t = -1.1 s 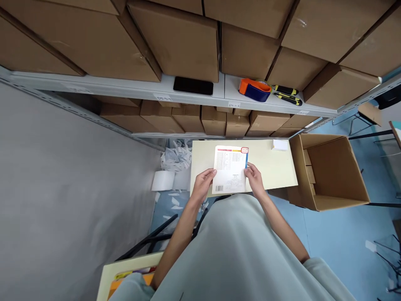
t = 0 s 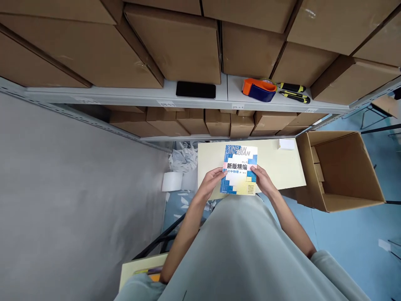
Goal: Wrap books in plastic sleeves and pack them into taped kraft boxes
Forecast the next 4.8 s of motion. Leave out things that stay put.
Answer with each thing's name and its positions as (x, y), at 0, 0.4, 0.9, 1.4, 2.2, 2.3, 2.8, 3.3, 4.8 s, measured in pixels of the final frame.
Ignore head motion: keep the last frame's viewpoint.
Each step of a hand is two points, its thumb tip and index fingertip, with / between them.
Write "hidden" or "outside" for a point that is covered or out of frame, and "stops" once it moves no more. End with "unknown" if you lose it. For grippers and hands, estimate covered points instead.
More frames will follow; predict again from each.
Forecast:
blue and white paperback book: (239, 170) (239, 168) (245, 182) (239, 173) (239, 172) (239, 170) (241, 167) (260, 170) (211, 158)
left hand: (228, 171)/(230, 171) (227, 176)/(225, 173) (225, 178)/(229, 177) (224, 176)/(228, 173) (226, 173)/(226, 176) (223, 172)/(227, 176) (234, 175)/(231, 169) (259, 188)/(262, 180) (199, 167)/(199, 164)
right hand: (251, 167)/(245, 166) (250, 175)/(248, 171) (256, 176)/(254, 173) (255, 172)/(253, 168) (253, 170)/(253, 174) (255, 168)/(253, 173) (254, 172)/(252, 163) (250, 163)/(244, 166) (226, 161)/(225, 160)

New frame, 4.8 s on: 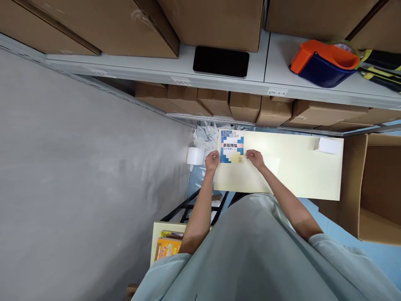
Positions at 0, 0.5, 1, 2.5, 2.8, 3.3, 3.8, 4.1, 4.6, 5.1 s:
blue and white paperback book: (232, 147) (232, 147) (232, 147) (232, 147) (232, 147) (232, 147) (233, 149) (233, 150) (240, 145) (272, 145)
translucent plastic wrapping sheet: (241, 173) (245, 172) (244, 175) (280, 172) (277, 171) (267, 172) stops
left hand: (218, 155)/(219, 152) (216, 172)/(216, 172) (215, 176)/(216, 177) (272, 177)/(272, 179) (273, 177)/(272, 175) (271, 178)/(271, 174) (228, 157)/(227, 153) (224, 148)/(221, 144) (233, 139)/(234, 138) (270, 150)/(265, 147)
right hand: (247, 154)/(246, 153) (275, 173)/(277, 174) (273, 181)/(271, 180) (336, 178)/(332, 175) (332, 178)/(327, 175) (315, 172)/(311, 170) (250, 167)/(246, 164) (239, 173)/(235, 166) (236, 174)/(235, 165) (282, 163)/(284, 155)

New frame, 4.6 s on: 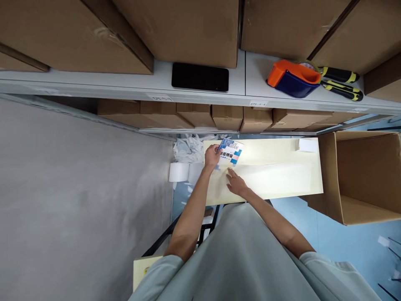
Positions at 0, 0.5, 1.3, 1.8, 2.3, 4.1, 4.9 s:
blue and white paperback book: (229, 155) (260, 151) (296, 175) (293, 173) (294, 173) (278, 175) (277, 173)
left hand: (221, 149)/(221, 148) (260, 157)/(254, 155) (296, 173)/(292, 170) (292, 174)/(287, 169) (295, 183)/(290, 174) (273, 179)/(273, 179) (268, 178)/(268, 172)
right hand: (228, 184)/(226, 176) (271, 167)/(272, 159) (309, 173)/(306, 171) (313, 172)/(309, 170) (310, 171)/(308, 172) (290, 174)/(288, 174) (287, 172)/(289, 172)

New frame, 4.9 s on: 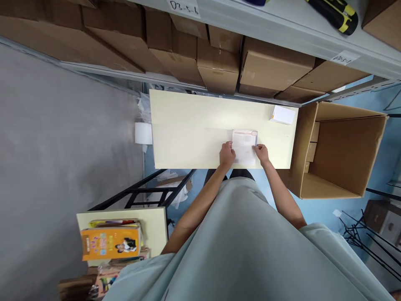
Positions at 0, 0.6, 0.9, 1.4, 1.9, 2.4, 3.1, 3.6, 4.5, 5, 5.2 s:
blue and white paperback book: (244, 147) (238, 149) (224, 146) (219, 148) (218, 148) (245, 149) (261, 150) (241, 149) stops
translucent plastic wrapping sheet: (226, 148) (220, 148) (214, 148) (212, 148) (212, 149) (232, 149) (247, 151) (234, 149) stops
black and yellow utility knife: (333, 10) (333, 10) (333, 10) (333, 10) (333, 10) (333, 10) (333, 10) (333, 10) (333, 10) (333, 10) (324, 5)
left hand: (231, 150)/(233, 143) (232, 151)/(234, 142) (214, 151)/(217, 149) (206, 149)/(207, 144) (205, 150)/(207, 143) (229, 151)/(231, 144) (256, 160)/(257, 155) (232, 154)/(232, 153) (228, 153)/(227, 149) (256, 87)/(263, 75) (298, 41)/(313, 17)
right hand: (253, 146)/(257, 146) (239, 148)/(244, 148) (215, 147)/(218, 147) (231, 146)/(234, 146) (222, 147)/(226, 148) (253, 149)/(252, 151) (265, 154)/(265, 150) (251, 153)/(253, 150) (245, 152)/(250, 147) (290, 80)/(292, 73) (336, 22)/(337, 9)

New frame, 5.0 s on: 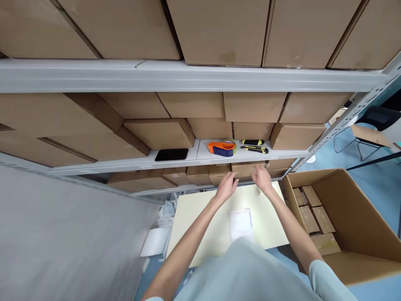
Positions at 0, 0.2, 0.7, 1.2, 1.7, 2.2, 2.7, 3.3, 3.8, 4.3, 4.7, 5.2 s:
black and yellow utility knife: (256, 149) (252, 149) (252, 150) (251, 212) (249, 219) (234, 219) (232, 223) (233, 241) (236, 258) (243, 260) (254, 209) (252, 151)
left hand: (236, 180)/(239, 174) (245, 162)/(247, 154) (248, 167)/(250, 160) (234, 232)/(234, 226) (236, 235)/(236, 228) (226, 214)/(227, 215) (227, 213)/(227, 215) (227, 214)/(227, 214) (228, 214)/(228, 213) (230, 220)/(229, 217) (242, 206)/(247, 199) (250, 165)/(254, 158)
right hand: (252, 172)/(253, 168) (256, 152)/(256, 148) (259, 155)/(258, 150) (255, 219)/(254, 214) (249, 228)/(251, 223) (234, 227)/(236, 219) (235, 231)/(235, 224) (237, 251)/(237, 242) (242, 271)/(240, 259) (247, 272)/(246, 262) (256, 216)/(257, 209) (257, 154)/(256, 150)

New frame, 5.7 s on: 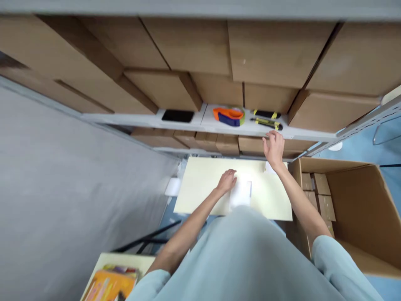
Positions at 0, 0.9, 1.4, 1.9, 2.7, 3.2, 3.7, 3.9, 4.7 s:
blue and white paperback book: (241, 194) (251, 195) (251, 197) (251, 197) (242, 192) (213, 188) (192, 173) (192, 172) (173, 179)
translucent plastic wrapping sheet: (240, 194) (250, 195) (250, 197) (250, 197) (242, 192) (213, 188) (192, 173) (192, 172) (173, 179)
left hand: (235, 178)/(238, 172) (244, 203)/(242, 198) (245, 203)/(244, 198) (238, 199)/(237, 195) (229, 194)/(229, 195) (205, 190)/(205, 188) (187, 177)/(187, 173) (188, 177)/(190, 171) (162, 213)/(165, 209)
right hand: (265, 140)/(265, 135) (258, 196)/(261, 193) (256, 196)/(257, 197) (257, 197)/(258, 198) (250, 194)/(251, 194) (223, 189)/(223, 187) (201, 175)/(205, 172) (200, 173)/(205, 172) (188, 201)/(194, 197)

